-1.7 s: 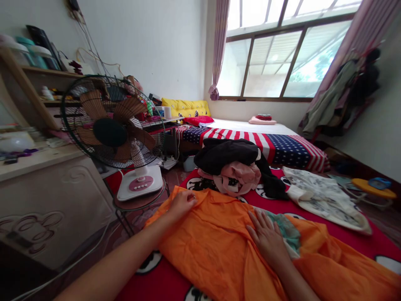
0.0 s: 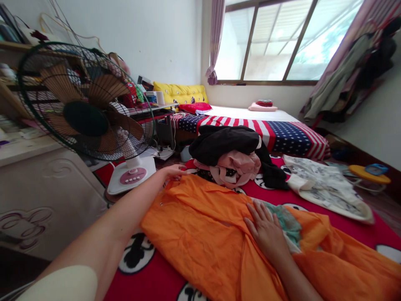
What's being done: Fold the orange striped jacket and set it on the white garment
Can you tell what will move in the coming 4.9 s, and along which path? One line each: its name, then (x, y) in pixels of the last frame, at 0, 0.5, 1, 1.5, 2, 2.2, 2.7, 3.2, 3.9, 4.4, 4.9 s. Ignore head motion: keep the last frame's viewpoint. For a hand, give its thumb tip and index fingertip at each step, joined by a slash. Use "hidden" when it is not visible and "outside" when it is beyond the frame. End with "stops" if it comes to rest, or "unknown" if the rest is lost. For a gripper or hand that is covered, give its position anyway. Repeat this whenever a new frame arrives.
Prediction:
orange striped jacket: (243, 238) (244, 240) (236, 247) (236, 250) (238, 254) (239, 254) (240, 252) (231, 243) (234, 249) (231, 244) (231, 243)
left hand: (191, 176)/(189, 169) (187, 179)/(192, 171) (219, 217)/(222, 212) (218, 218)/(222, 213) (249, 258)/(257, 236) outside/(310, 282) (283, 289)/outside (279, 277)/(267, 290) (268, 261)/(260, 274) (270, 265)/(264, 261) (258, 263)/(260, 267)
right hand: (247, 218)/(247, 205) (247, 218)/(247, 205) (246, 218)/(247, 204) outside outside outside outside (321, 299)/outside outside outside/(312, 296) (326, 299)/(313, 290)

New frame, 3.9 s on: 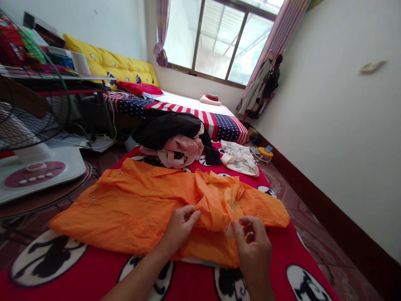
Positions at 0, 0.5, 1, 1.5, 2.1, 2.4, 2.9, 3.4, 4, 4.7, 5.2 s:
left hand: (199, 211)/(194, 222) (201, 213)/(199, 213) (195, 217)/(197, 219) (193, 206)/(194, 207) (196, 235)/(192, 244) (209, 225)/(211, 229) (208, 213)/(215, 207) (214, 220)/(210, 195) (213, 219)/(208, 193) (217, 200)/(213, 184) (208, 197)/(208, 181)
right hand: (238, 222)/(241, 223) (229, 221)/(224, 222) (228, 218)/(224, 218) (248, 218)/(243, 217) (242, 222)/(239, 221) (216, 208)/(205, 205) (211, 193)/(206, 180) (219, 211)/(226, 199) (217, 194)/(217, 187) (277, 215)/(281, 222) (251, 188)/(253, 182)

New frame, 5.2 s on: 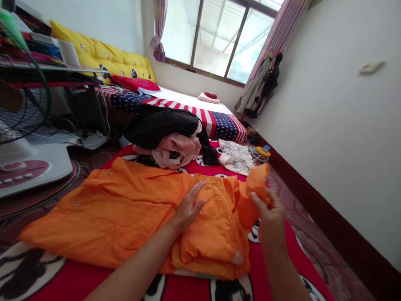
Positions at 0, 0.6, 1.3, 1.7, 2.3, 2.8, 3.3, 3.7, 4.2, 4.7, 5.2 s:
orange striped jacket: (163, 217) (156, 218) (157, 219) (157, 219) (156, 219) (154, 220) (154, 219) (155, 218) (155, 218) (154, 219) (180, 224)
left hand: (205, 201)/(205, 183) (194, 196)/(190, 179) (190, 188)/(190, 182) (190, 188)/(192, 181) (190, 189)/(190, 181) (188, 189)/(192, 180) (196, 195)/(191, 180) (194, 193)/(190, 180) (191, 191)/(189, 179) (195, 195)/(195, 183) (197, 195)/(196, 187)
right hand: (251, 192)/(253, 186) (239, 215)/(236, 203) (229, 253)/(222, 226) (232, 224)/(226, 229) (202, 256)/(197, 230) (231, 196)/(207, 192) (188, 262)/(190, 238) (225, 235)/(225, 216) (222, 203)/(217, 195) (191, 228)/(194, 208) (306, 217)/(304, 211)

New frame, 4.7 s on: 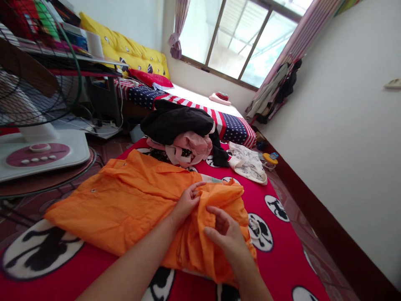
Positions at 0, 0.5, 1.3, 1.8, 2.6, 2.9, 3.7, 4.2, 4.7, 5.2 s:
orange striped jacket: (168, 213) (190, 222) (192, 218) (189, 210) (201, 221) (241, 235) (240, 232) (240, 235) (242, 233) (234, 232)
left hand: (209, 195)/(207, 183) (210, 195)/(208, 188) (164, 194)/(169, 180) (124, 169)/(105, 167) (147, 165)/(150, 159) (213, 173)/(206, 166) (226, 221)/(230, 203) (224, 226)/(230, 208) (225, 228)/(235, 213) (226, 224)/(233, 210)
right hand: (205, 227)/(207, 208) (322, 233)/(320, 227) (203, 212)/(210, 196) (204, 212)/(210, 196) (205, 210)/(210, 196) (194, 209)/(213, 176) (264, 217)/(264, 211) (230, 216)/(236, 204) unknown

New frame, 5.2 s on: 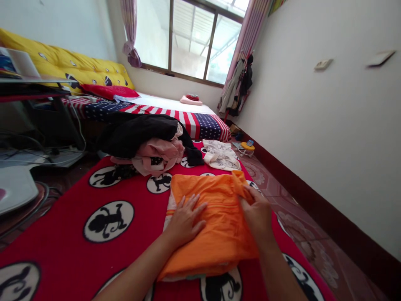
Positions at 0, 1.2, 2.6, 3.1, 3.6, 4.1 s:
orange striped jacket: (210, 224) (203, 220) (213, 209) (215, 210) (205, 213) (197, 215)
left hand: (203, 219)/(208, 203) (148, 190)/(153, 186) (187, 180)/(188, 178) (178, 184)/(175, 181) (180, 209)/(185, 209) (167, 215)/(164, 201)
right hand: (239, 193)/(240, 185) (191, 200)/(190, 202) (216, 224)/(224, 215) (219, 218)/(217, 214) (208, 232)/(207, 222) (235, 215)/(237, 213)

